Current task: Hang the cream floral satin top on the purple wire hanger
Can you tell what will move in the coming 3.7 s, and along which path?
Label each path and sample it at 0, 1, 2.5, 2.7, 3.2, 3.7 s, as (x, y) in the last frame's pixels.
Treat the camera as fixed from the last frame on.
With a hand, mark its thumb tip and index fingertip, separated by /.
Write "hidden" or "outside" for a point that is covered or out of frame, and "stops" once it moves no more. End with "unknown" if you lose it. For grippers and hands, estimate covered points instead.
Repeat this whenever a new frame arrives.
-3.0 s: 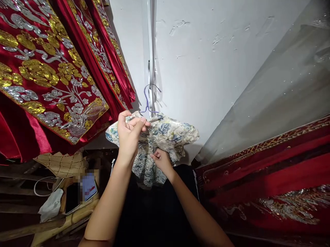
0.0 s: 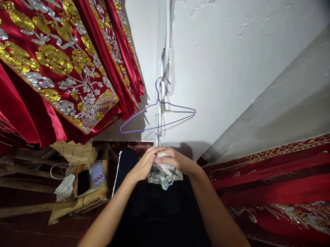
cream floral satin top: (164, 172) (150, 146) (169, 150) (168, 148) (168, 146) (165, 145)
left hand: (156, 154)/(167, 155) (125, 131)/(124, 136) (132, 116)/(130, 112) (131, 115)/(130, 117) (136, 116)/(139, 116) (133, 117)/(131, 115)
right hand: (157, 160)/(164, 164) (172, 133)/(179, 138) (205, 137)/(216, 143) (211, 117)/(206, 131) unknown

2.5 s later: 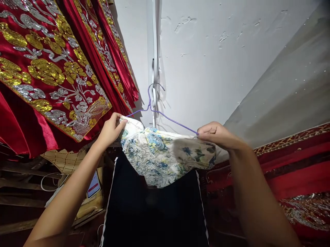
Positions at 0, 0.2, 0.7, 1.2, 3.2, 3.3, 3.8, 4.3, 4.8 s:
cream floral satin top: (162, 154) (162, 152) (162, 150) (159, 149) (149, 151) (149, 150) (152, 144) (155, 144) (157, 148)
left hand: (126, 121)/(124, 117) (125, 121)/(124, 123) (130, 121)/(133, 122) (126, 123)/(125, 121) (132, 156)/(133, 154) (134, 157)/(136, 155) (151, 164)/(149, 160) (155, 163)/(156, 167) (155, 128)/(157, 126)
right hand: (195, 140)/(206, 145) (199, 121)/(196, 134) unknown

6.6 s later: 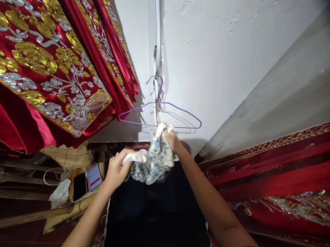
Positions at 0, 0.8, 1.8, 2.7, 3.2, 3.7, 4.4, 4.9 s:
cream floral satin top: (154, 159) (156, 162) (155, 156) (166, 147) (171, 141) (164, 187) (154, 157) (158, 138)
purple wire hanger: (160, 114) (160, 114) (166, 121) (158, 113) (165, 106) (143, 145) (137, 136) (144, 107)
left hand: (129, 158)/(133, 156) (127, 162)/(125, 167) (134, 119)/(137, 119) (137, 113)/(139, 112) (127, 112)/(128, 111) (146, 132)/(155, 132) (127, 125)/(128, 123) (150, 145)/(149, 135)

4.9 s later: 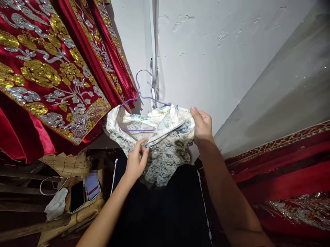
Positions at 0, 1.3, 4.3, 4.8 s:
cream floral satin top: (156, 143) (153, 142) (164, 160) (150, 175)
purple wire hanger: (142, 113) (155, 120) stops
left hand: (148, 150)/(148, 140) (160, 160)/(151, 161) (131, 124)/(133, 125) unknown
right hand: (193, 108)/(191, 119) (154, 167)/(155, 167) (184, 156)/(182, 155) (156, 166)/(158, 168)

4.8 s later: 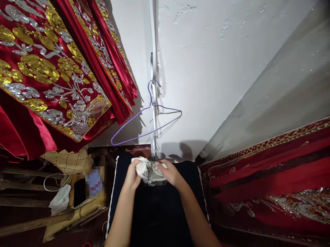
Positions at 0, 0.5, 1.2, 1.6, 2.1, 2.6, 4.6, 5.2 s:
cream floral satin top: (151, 172) (163, 174) (159, 164) (162, 156) (156, 167) (153, 156) (161, 145) (157, 184)
purple wire hanger: (151, 121) (151, 121) (151, 121) (151, 121) (151, 121) (151, 121) (150, 115) (135, 147)
right hand: (157, 164)/(160, 165) (153, 156)/(151, 163) (176, 133)/(170, 122) (163, 136)/(165, 141) (165, 132)/(163, 128) (171, 140)/(173, 144) (208, 124)/(185, 125) (163, 155)/(156, 144)

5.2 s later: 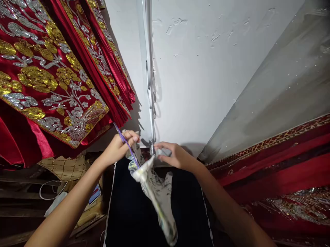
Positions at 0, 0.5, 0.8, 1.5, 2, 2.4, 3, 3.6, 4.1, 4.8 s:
cream floral satin top: (154, 189) (128, 202) (147, 153) (147, 151) (144, 151) (151, 143) (150, 146) (153, 145) (161, 151) (156, 175)
purple wire hanger: (131, 152) (131, 172) (165, 132) (151, 123) stops
left hand: (138, 138)/(140, 142) (159, 153)/(166, 155) (122, 143)/(126, 141) (127, 166)/(127, 161) (134, 169)/(136, 164) (152, 172)/(152, 172) (150, 163)/(151, 166) (124, 123)/(125, 124) (136, 156)/(135, 160) (151, 155)/(151, 148)
right hand: (160, 159)/(153, 148) (153, 162)/(151, 140) (181, 150)/(190, 125) (169, 151)/(175, 136) (151, 163)/(153, 173) (150, 168)/(150, 176) (150, 114)/(148, 123) (152, 138)/(152, 146) (162, 151)/(161, 158) (157, 154)/(149, 162)

